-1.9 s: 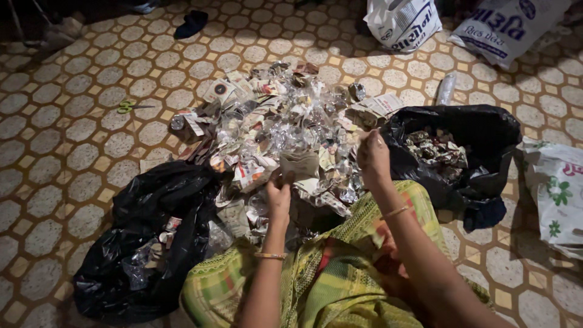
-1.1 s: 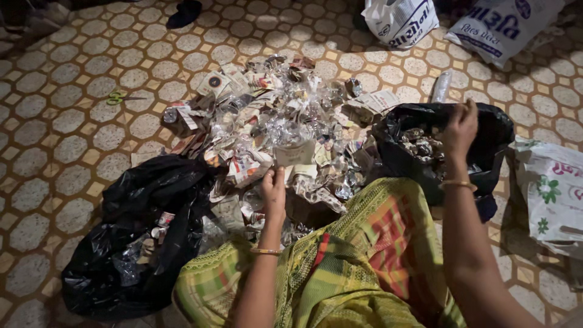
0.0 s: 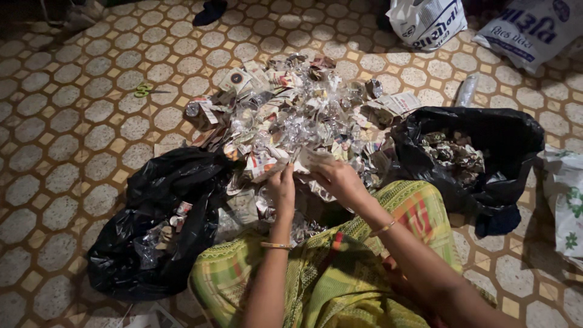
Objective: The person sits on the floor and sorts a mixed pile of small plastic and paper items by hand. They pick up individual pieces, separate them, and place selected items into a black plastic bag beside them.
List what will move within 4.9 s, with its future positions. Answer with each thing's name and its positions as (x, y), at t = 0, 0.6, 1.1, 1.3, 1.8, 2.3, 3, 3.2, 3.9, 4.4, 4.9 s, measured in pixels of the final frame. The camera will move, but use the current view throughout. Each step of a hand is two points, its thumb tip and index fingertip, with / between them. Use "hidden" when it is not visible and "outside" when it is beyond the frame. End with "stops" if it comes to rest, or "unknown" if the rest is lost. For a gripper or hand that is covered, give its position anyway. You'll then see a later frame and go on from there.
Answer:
gray printed newspaper square: (305, 159) (300, 151) (309, 159) (297, 159) (283, 173) (296, 165) hidden hidden hidden hidden hidden
newspaper scrap with orange mark: (318, 159) (339, 149) (327, 155) (319, 160) (322, 157) (321, 158) (295, 183) hidden hidden hidden hidden
left hand: (289, 164)/(290, 172) (283, 163)/(286, 167) (315, 168)/(299, 152) (304, 160)/(305, 166) (277, 166)/(278, 170) (297, 162)/(292, 145) (291, 166)/(293, 162) (309, 167)/(330, 163) (278, 160)/(298, 157) (276, 160)/(268, 155) (284, 161)/(276, 153)
right hand: (316, 175)/(315, 169) (349, 146)/(344, 144) (335, 153)/(334, 157) (334, 152)/(329, 155) (338, 151)/(335, 151) (330, 157)/(331, 152) (293, 188)/(293, 171) (308, 167)/(306, 150) (364, 154)/(354, 165) (445, 111)/(450, 114) (313, 144)/(316, 136)

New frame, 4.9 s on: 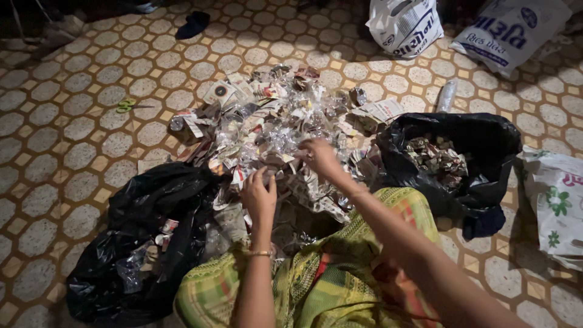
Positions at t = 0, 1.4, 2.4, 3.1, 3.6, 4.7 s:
newspaper scrap with purple photo: (276, 164) (285, 168) (286, 168) (301, 171) (306, 173) (304, 185)
left hand: (272, 176)/(264, 169) (269, 174)/(269, 184) (271, 173)/(270, 185) (285, 175)/(282, 182) (285, 177)/(284, 188) (302, 183)/(305, 180)
right hand: (301, 157)/(303, 150) (352, 146)/(340, 157) (344, 152)/(339, 167) (314, 165)/(319, 165) (323, 171)/(323, 163) (311, 171)/(303, 172)

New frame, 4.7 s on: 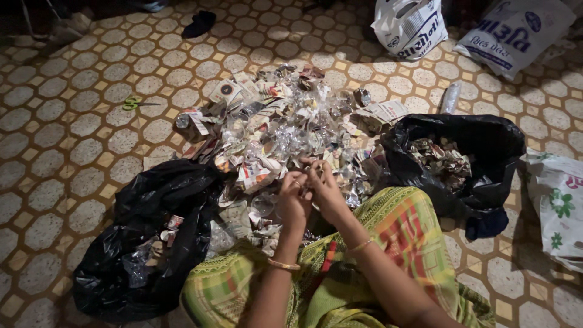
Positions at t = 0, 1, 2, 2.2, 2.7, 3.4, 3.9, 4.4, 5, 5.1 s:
newspaper scrap with purple photo: (307, 179) (323, 164) hidden hidden hidden hidden hidden hidden hidden hidden
paper scrap with red circle: hidden hidden (308, 183) (300, 184) (319, 158) (288, 189) hidden hidden hidden hidden
white printed paper scrap: hidden hidden (312, 196) (305, 196) (278, 188) (270, 186) hidden hidden hidden hidden
left hand: (306, 178)/(308, 175) (339, 177)/(335, 172) (279, 160)/(288, 159) (267, 168)/(277, 160) (253, 170)/(263, 164) (249, 168)/(257, 185) (303, 178)/(322, 173) (257, 179)/(273, 165) (270, 173)/(281, 169) (272, 171)/(282, 169)
right hand: (314, 166)/(307, 167) (347, 156)/(336, 164) (476, 118)/(460, 119) (347, 168)/(342, 155) (338, 165)/(336, 154) (297, 202)/(290, 193) (309, 173)/(296, 162) (329, 168)/(323, 186) (413, 129)/(419, 132) (359, 144)/(365, 141)

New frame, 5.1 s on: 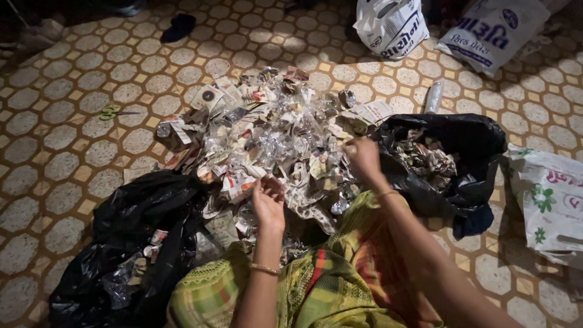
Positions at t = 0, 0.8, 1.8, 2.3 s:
yellowish folded newspaper scrap: hidden (293, 178) (255, 202) (268, 192)
left hand: (257, 180)/(267, 177) (292, 179)/(284, 178) (234, 182)/(242, 195) (263, 178)/(266, 166)
right hand: (344, 148)/(350, 145) (309, 176)/(304, 179) (268, 221)/(266, 209) (268, 208)/(268, 195)

